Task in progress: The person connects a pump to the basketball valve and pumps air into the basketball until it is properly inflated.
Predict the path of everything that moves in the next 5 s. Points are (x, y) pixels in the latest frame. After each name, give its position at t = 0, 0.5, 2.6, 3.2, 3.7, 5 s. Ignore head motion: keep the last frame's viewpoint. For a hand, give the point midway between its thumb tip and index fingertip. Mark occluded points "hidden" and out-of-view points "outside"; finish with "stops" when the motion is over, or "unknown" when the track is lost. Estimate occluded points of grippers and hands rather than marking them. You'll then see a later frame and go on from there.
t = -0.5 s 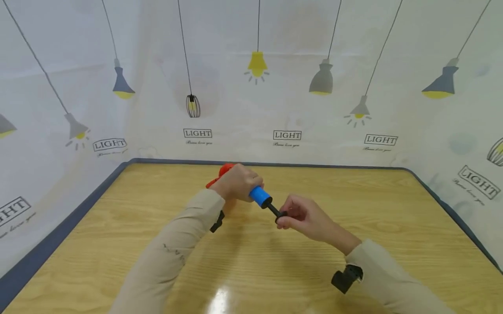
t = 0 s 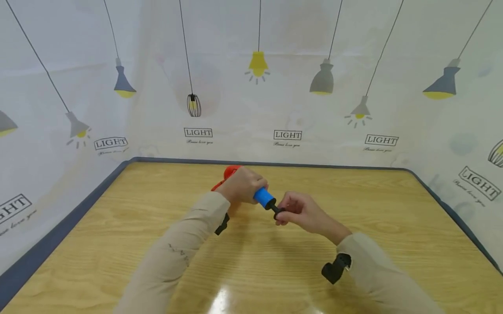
blue hand pump with black plunger: (260, 194) (258, 187) (252, 185) (249, 182) (260, 188) (260, 187)
left hand: (263, 188) (261, 183) (257, 182) (255, 181) (261, 183) (262, 183)
right hand: (282, 211) (300, 220) (296, 224) (293, 217) (279, 205) (281, 205)

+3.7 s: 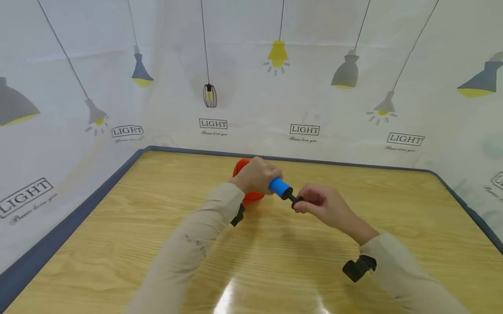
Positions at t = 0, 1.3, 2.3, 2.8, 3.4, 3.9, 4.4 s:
small orange basketball: (248, 179) (248, 177) (244, 178) (243, 178) (226, 179) (234, 179) (238, 172)
blue hand pump with black plunger: (276, 185) (276, 184) (277, 186) (272, 186) (260, 181) (262, 181) (267, 182)
left hand: (276, 180) (278, 179) (278, 180) (273, 181) (264, 178) (267, 178) (271, 176)
right hand: (296, 204) (298, 204) (300, 208) (293, 208) (305, 207) (306, 214) (290, 200)

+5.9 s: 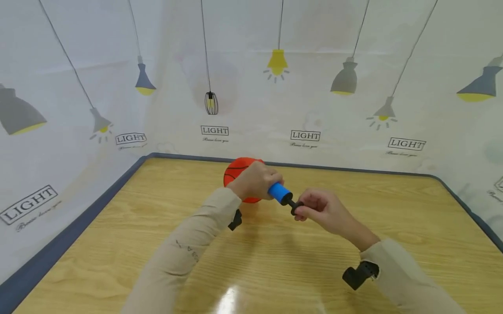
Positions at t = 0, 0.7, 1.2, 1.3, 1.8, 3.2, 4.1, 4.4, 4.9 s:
blue hand pump with black plunger: (275, 190) (271, 190) (272, 192) (275, 192) (268, 188) (271, 188) (267, 184) (273, 187) (272, 189)
right hand: (297, 207) (293, 209) (305, 220) (299, 212) (312, 225) (310, 222) (314, 222) (297, 207) (321, 228)

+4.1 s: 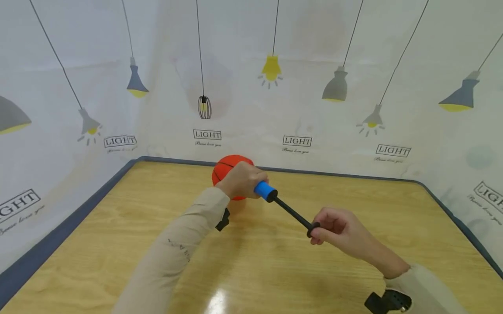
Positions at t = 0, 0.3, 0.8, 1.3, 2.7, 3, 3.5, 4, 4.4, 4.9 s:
blue hand pump with black plunger: (261, 188) (267, 191) (266, 193) (274, 201) (269, 196) (265, 192) (270, 191) (270, 195) stops
left hand: (267, 186) (271, 187) (270, 189) (277, 194) (270, 191) (269, 190) (275, 189) (274, 191) stops
right hand: (307, 226) (291, 211) (315, 232) (296, 221) (290, 213) (304, 226) (291, 208) (304, 226) (297, 218) (289, 213)

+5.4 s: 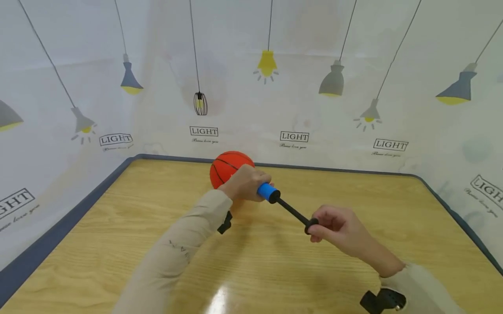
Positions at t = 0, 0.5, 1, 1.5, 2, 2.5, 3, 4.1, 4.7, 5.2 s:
small orange basketball: (233, 174) (232, 177) (237, 182) (231, 174) (230, 171) (235, 176) (222, 174) (231, 169) (229, 177) (221, 172)
right hand: (304, 222) (292, 214) (288, 209) (300, 225) (286, 210) (285, 218) (300, 227) (285, 210) (289, 208) (301, 224)

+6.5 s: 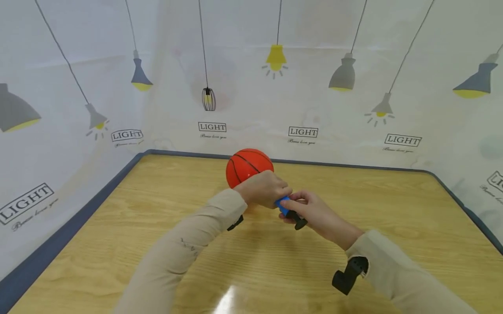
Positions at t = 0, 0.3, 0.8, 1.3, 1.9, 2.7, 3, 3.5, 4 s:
small orange basketball: (250, 172) (259, 175) (266, 165) (265, 161) (272, 169) (270, 167) (268, 166) (272, 172) (275, 170)
blue hand pump with black plunger: (281, 202) (286, 202) (289, 192) (286, 200) (293, 206) (295, 204) (293, 203) (302, 205) (305, 210)
left hand: (282, 194) (287, 194) (267, 167) (270, 163) (281, 172) (282, 170) (279, 170) (282, 176) (286, 175)
right hand: (282, 200) (283, 199) (292, 195) (289, 202) (289, 194) (287, 189) (285, 190) (292, 200) (297, 198)

